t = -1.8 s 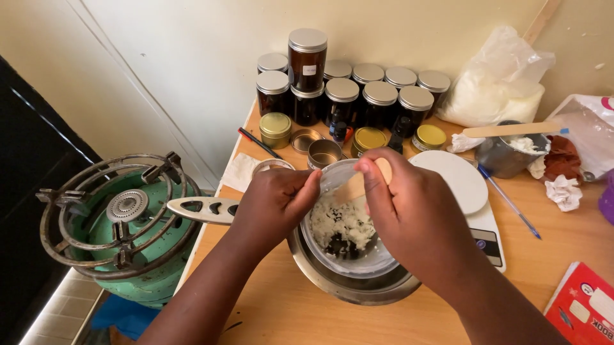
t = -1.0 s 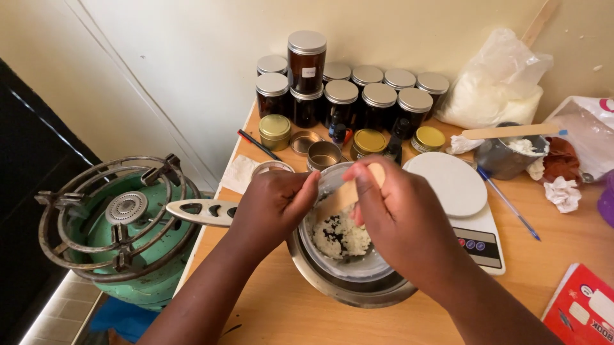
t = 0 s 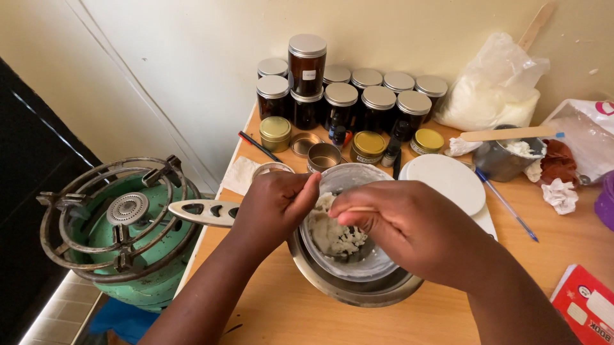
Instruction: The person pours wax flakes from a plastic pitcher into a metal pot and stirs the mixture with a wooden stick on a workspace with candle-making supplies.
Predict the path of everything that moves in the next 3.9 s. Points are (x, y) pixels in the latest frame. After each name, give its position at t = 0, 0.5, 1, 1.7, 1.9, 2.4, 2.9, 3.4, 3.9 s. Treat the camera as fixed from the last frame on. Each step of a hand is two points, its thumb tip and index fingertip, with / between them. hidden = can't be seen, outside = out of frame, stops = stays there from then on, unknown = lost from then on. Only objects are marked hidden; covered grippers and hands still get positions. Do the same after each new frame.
wooden stirring stick: (351, 210) (361, 215) (351, 196) (355, 188) (355, 205) (360, 237) (367, 201) (362, 215) (348, 207)
right hand: (354, 213)/(338, 218) (354, 203)/(364, 210) (359, 179)/(346, 185) (358, 174)/(352, 178) (362, 178)/(353, 197) (361, 228)/(363, 233) (374, 213)/(358, 203) (364, 200)/(355, 211) (348, 202)/(341, 211)

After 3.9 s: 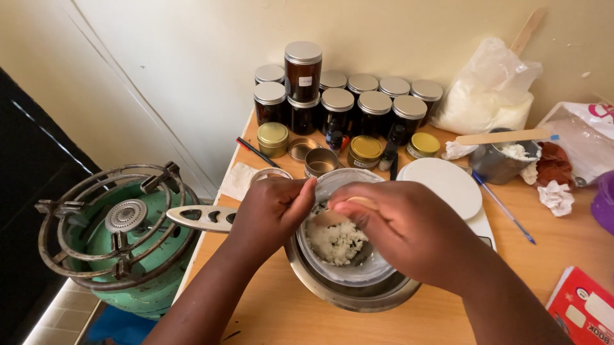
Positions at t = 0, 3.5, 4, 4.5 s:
wooden stirring stick: (343, 212) (390, 255) stops

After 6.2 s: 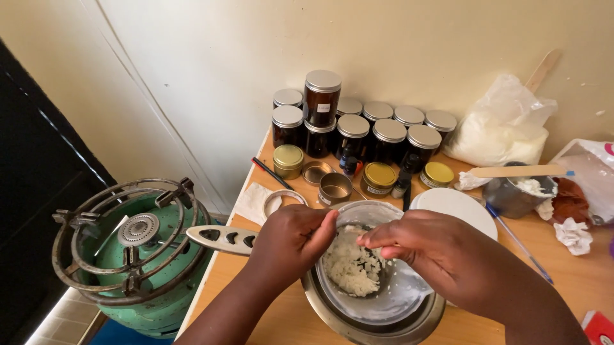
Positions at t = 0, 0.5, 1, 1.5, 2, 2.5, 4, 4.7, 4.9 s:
wooden stirring stick: (372, 242) (410, 253) (400, 269) (396, 271) (397, 270) (395, 270) (375, 251) (373, 228) (363, 243)
right hand: (397, 254)/(363, 243) (434, 245)/(399, 252) (383, 274)/(363, 272) (384, 280)/(360, 276) (385, 279)/(361, 276) (381, 279)/(359, 271) (390, 257)/(366, 252) (386, 210)/(376, 198) (372, 232)/(357, 217)

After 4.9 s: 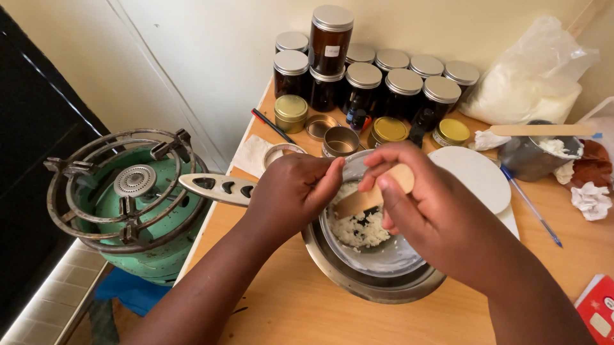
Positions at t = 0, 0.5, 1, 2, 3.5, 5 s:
wooden stirring stick: (372, 194) (397, 195) (394, 174) (373, 178) (391, 174) (402, 170)
right hand: (383, 182)/(367, 167) (406, 188)/(394, 176) (377, 179)/(399, 178) (387, 165)/(367, 170) (387, 163)/(381, 169) (390, 164)/(390, 173)

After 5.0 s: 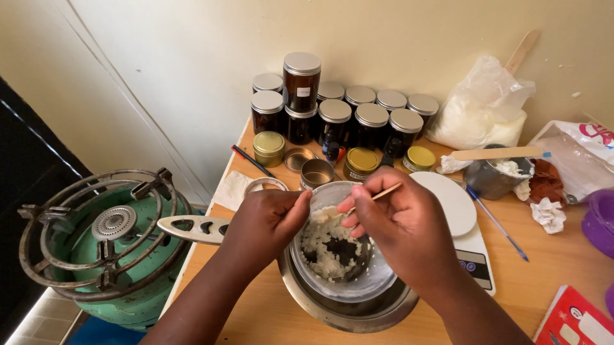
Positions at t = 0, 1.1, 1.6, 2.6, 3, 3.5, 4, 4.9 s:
wooden stirring stick: (365, 201) (360, 204) (367, 202) (360, 216) (349, 228) (346, 235) (338, 217) (351, 239)
right hand: (353, 196)/(354, 204) (344, 201)/(355, 214) (351, 200)/(357, 209) (346, 209)/(358, 229) (346, 205)/(341, 224) (344, 238)/(341, 251) (344, 223)/(329, 224) (346, 213)/(347, 231)

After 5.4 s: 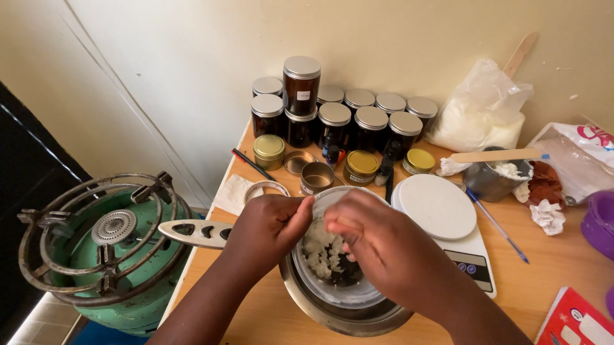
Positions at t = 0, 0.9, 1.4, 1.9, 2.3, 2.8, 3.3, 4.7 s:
wooden stirring stick: (338, 228) (327, 244) (366, 202) (345, 230) (364, 210) (372, 224) (365, 227) (350, 240)
right hand: (343, 226)/(327, 231) (337, 247)/(317, 246) (377, 182)/(365, 188) (348, 209)/(336, 229) (377, 188)/(365, 190) (374, 232)/(352, 232) (362, 199)/(356, 225) (347, 218)/(341, 242)

